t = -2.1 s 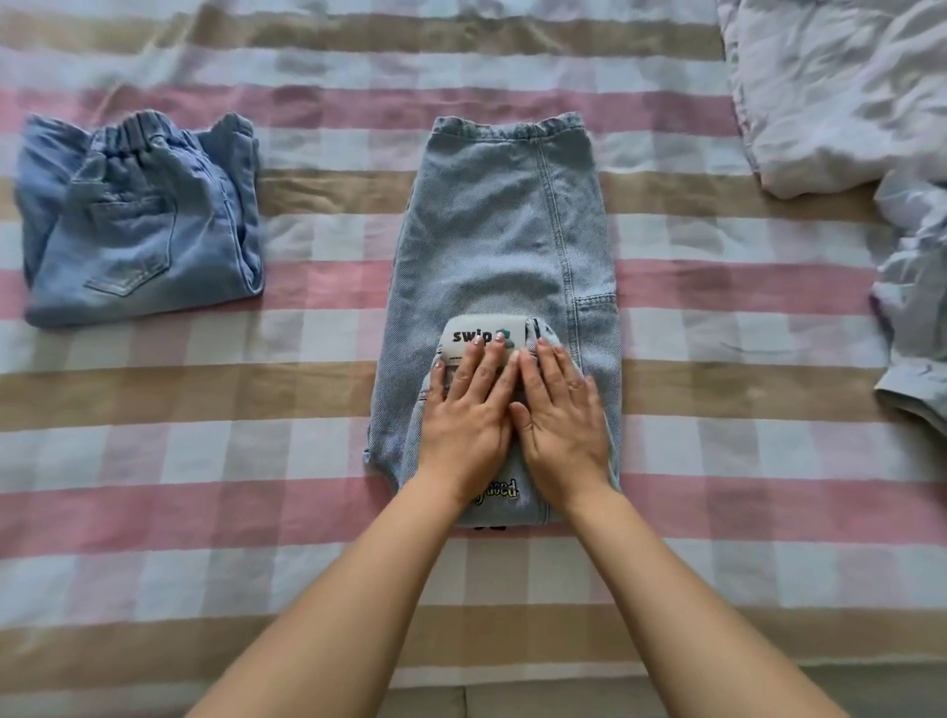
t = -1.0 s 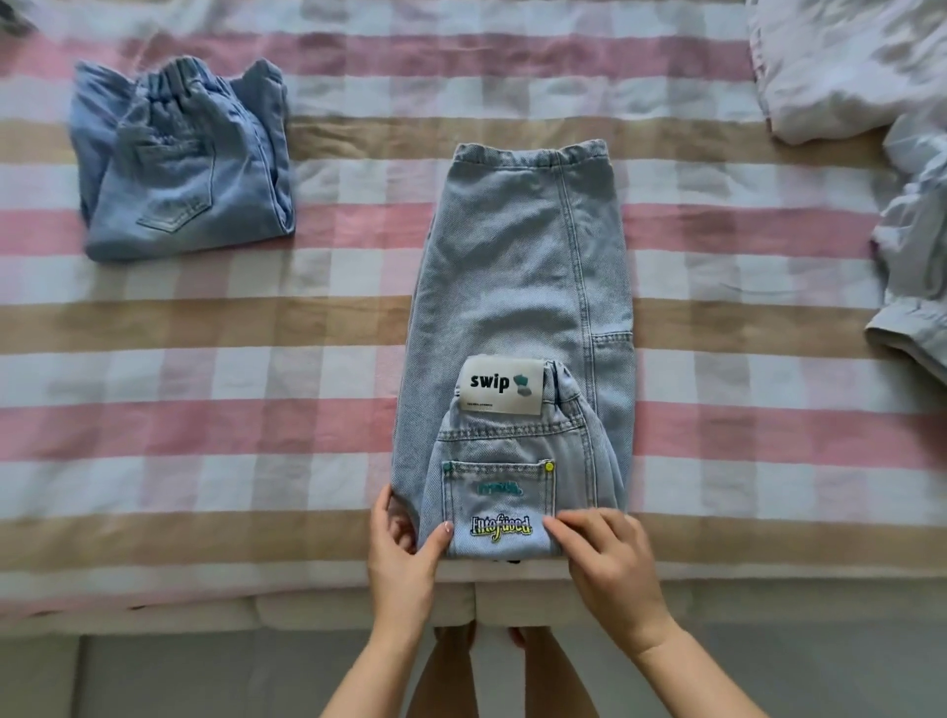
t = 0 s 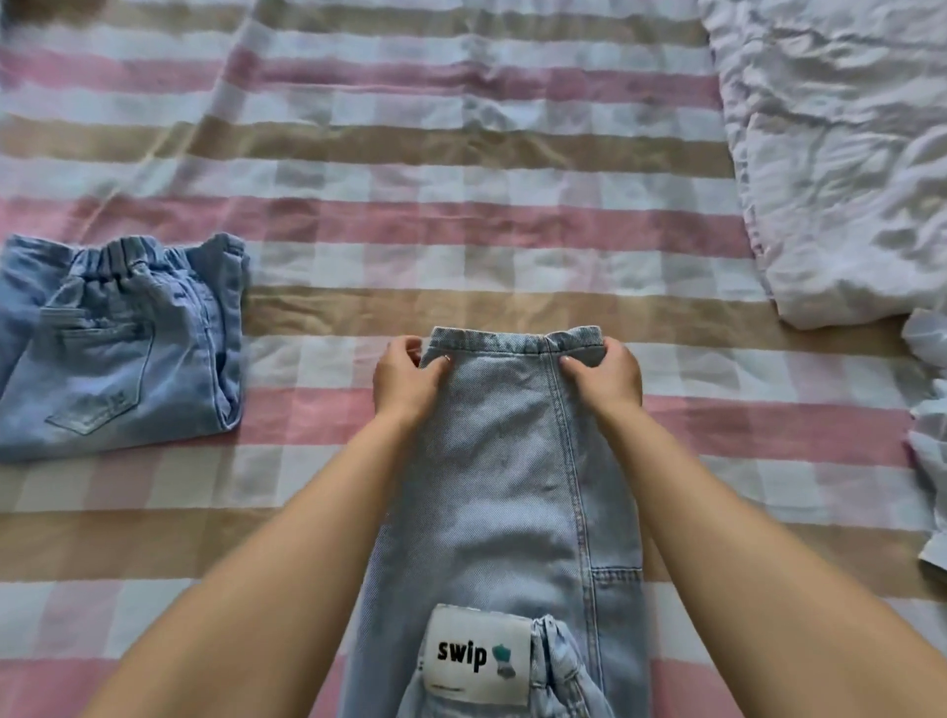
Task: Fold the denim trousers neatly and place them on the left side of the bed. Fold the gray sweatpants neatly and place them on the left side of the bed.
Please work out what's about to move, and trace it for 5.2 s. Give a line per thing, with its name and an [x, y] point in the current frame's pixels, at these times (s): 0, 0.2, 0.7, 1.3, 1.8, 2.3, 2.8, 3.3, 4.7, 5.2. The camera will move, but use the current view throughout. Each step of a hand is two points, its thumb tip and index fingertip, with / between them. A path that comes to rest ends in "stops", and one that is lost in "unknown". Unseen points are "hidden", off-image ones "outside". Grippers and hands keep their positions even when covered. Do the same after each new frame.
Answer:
light denim trousers: [506, 570] [504, 545] [508, 640] outside [508, 715] outside [49, 351] [122, 331] hidden hidden
gray sweatpants with black stripes: [932, 444] [932, 444] [932, 444] [932, 444] [932, 444] [932, 444] hidden hidden outside outside
left hand: [447, 357]/[422, 343] [445, 332]/[442, 327] [415, 461]/[421, 416] outside outside/[339, 688] outside/[312, 706] outside outside outside outside
right hand: [561, 355]/[575, 349] [557, 330]/[564, 322] [617, 470]/[619, 445] outside outside/[631, 709] outside/[565, 709] [138, 344]/[147, 326] [198, 325]/[223, 332] outside outside

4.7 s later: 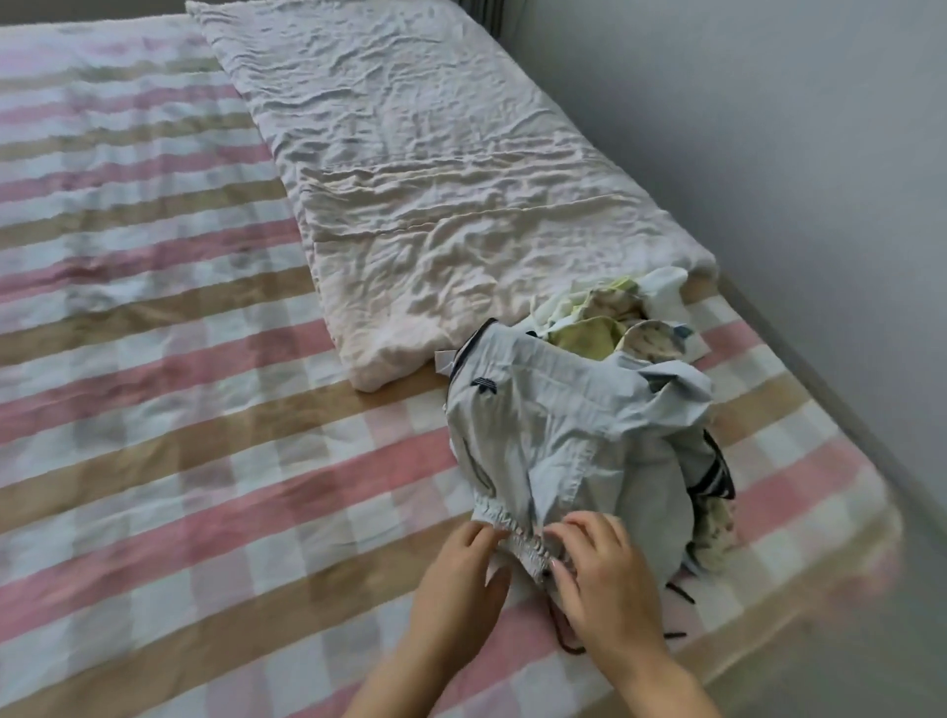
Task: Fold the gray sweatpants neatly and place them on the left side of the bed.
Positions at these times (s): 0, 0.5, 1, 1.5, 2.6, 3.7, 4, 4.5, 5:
gray sweatpants with black stripes: [577, 444] [567, 445] [517, 486] outside outside outside hidden hidden hidden
left hand: [507, 557]/[512, 517] [539, 541]/[531, 549] [363, 594]/[340, 553] outside unknown
right hand: [549, 578]/[545, 540] [599, 615]/[587, 539] [446, 668]/[450, 649] outside unknown

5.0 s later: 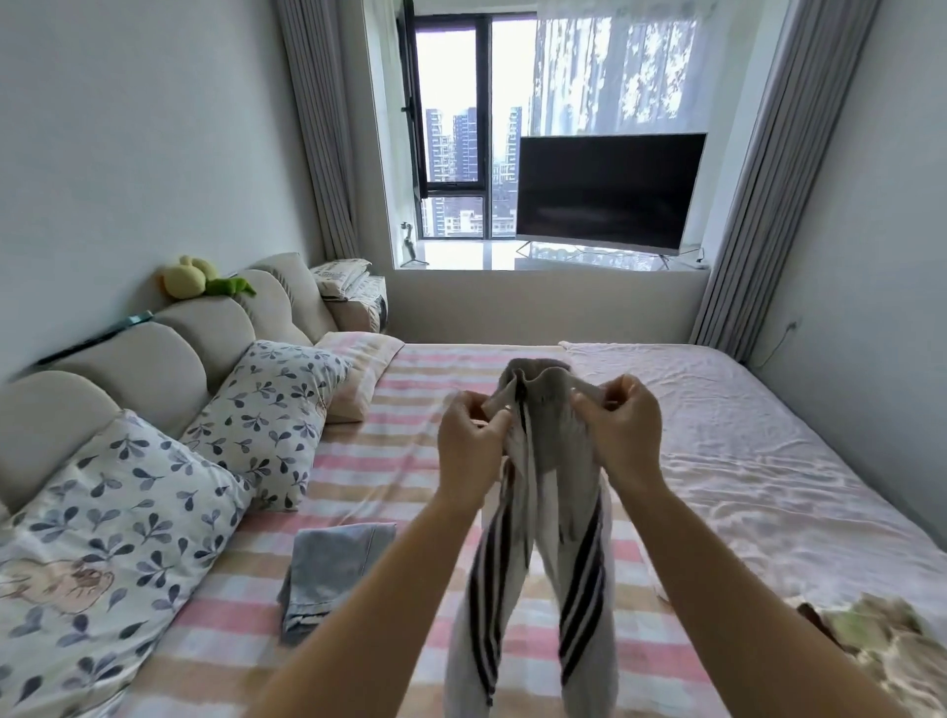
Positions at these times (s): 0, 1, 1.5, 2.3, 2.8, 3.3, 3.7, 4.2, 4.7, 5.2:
gray sweatpants with black stripes: [540, 526] [524, 572] [510, 578] [496, 415] [496, 432] [489, 557] [492, 637] [492, 650] [497, 683] [497, 690]
left hand: [509, 410]/[497, 414] [490, 458]/[500, 421] [481, 470]/[475, 414] [484, 303]/[482, 289] [475, 400]/[474, 396] [468, 617]/[465, 605] outside outside outside outside
right hand: [571, 391]/[596, 405] [546, 430]/[543, 405] [552, 431]/[549, 411] [540, 283]/[536, 280] [527, 394]/[523, 395] [521, 623]/[517, 619] outside outside outside outside

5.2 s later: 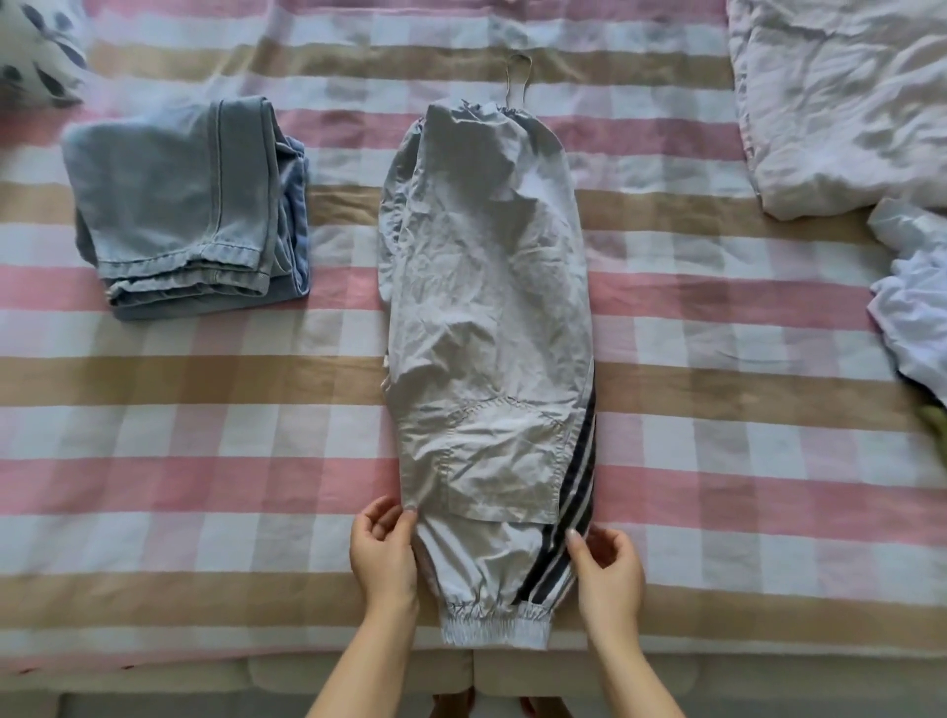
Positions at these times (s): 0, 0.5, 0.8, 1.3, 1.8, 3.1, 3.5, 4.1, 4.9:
gray sweatpants with black stripes: [493, 363] [490, 359] [479, 343] [482, 334] [476, 322] [478, 311] [481, 346] [478, 351] [481, 423]
left hand: [409, 509]/[397, 500] [408, 334]/[399, 357] [376, 346]/[367, 369] [415, 201]/[410, 214] [400, 161]/[402, 181] [461, 217]/[462, 194] [429, 351]/[424, 318] [442, 570]/[460, 563] [423, 611]/[439, 599]
right hand: [571, 528]/[582, 527] [588, 313]/[583, 323] [558, 318]/[566, 319] [558, 185]/[559, 194] [540, 155]/[545, 162] [479, 205]/[483, 174] [522, 336]/[534, 294] [553, 592]/[521, 563] [559, 596]/[556, 569]

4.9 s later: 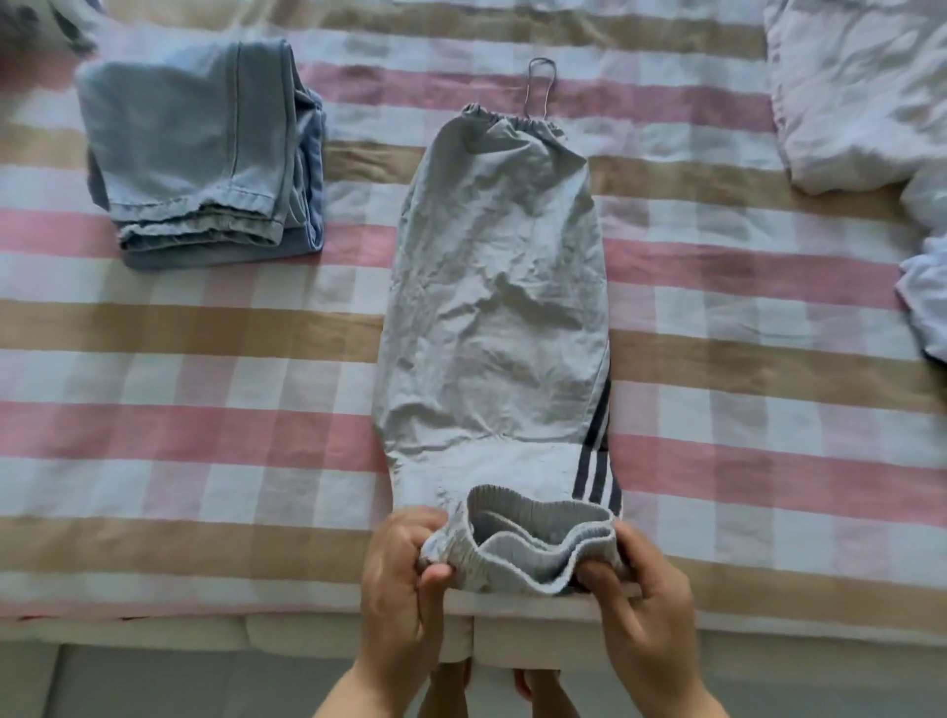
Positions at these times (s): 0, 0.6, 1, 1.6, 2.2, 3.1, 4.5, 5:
gray sweatpants with black stripes: [499, 370] [498, 279] [500, 269] [499, 236] [498, 258] [487, 269] [501, 350] [493, 330]
left hand: [434, 552]/[449, 546] [448, 347]/[443, 353] [439, 347]/[425, 327] [501, 323]/[502, 304] [462, 120]/[448, 119] [420, 382]/[443, 344] [405, 288]/[395, 279] [440, 323]/[388, 305]
right hand: [574, 548]/[572, 520] [560, 337]/[559, 362] [568, 355]/[577, 338] [534, 316]/[532, 301] [528, 153]/[537, 143] [588, 392]/[551, 348] [580, 284]/[580, 305] [565, 335]/[625, 344]

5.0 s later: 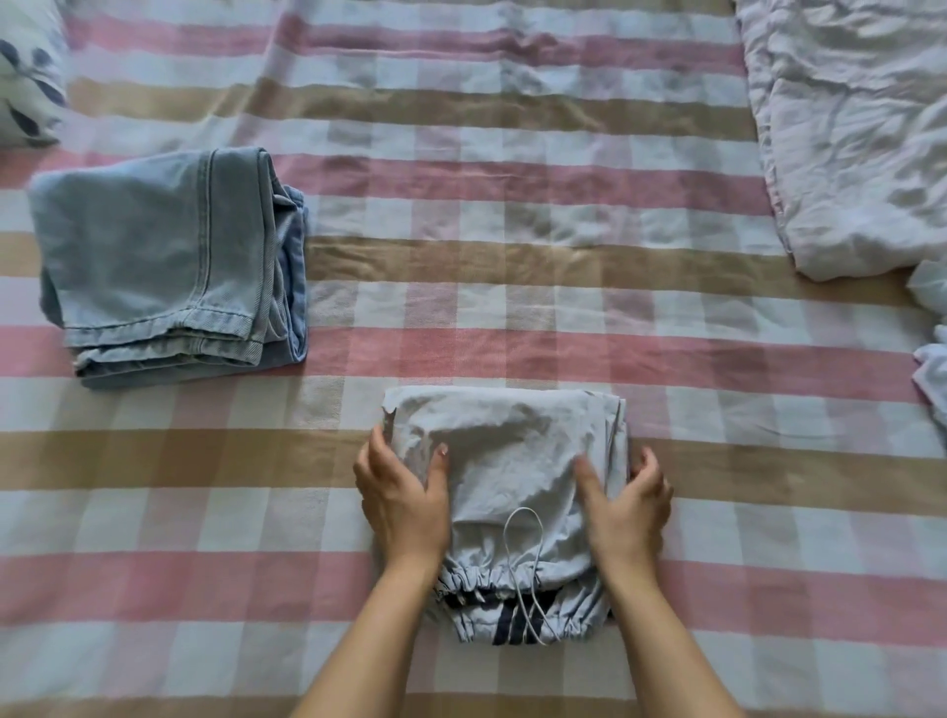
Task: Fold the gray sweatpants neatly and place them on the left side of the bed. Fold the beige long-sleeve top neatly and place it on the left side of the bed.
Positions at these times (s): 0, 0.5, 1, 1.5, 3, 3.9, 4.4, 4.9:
gray sweatpants with black stripes: [507, 503] [337, 459] outside outside hidden hidden hidden hidden
left hand: [439, 443]/[380, 422] [390, 480]/[386, 480] outside [108, 181]/[103, 126] outside outside outside unknown
right hand: [576, 453]/[639, 452] [549, 489]/[559, 499] [182, 222]/[190, 209] [147, 165]/[146, 116] outside outside outside outside

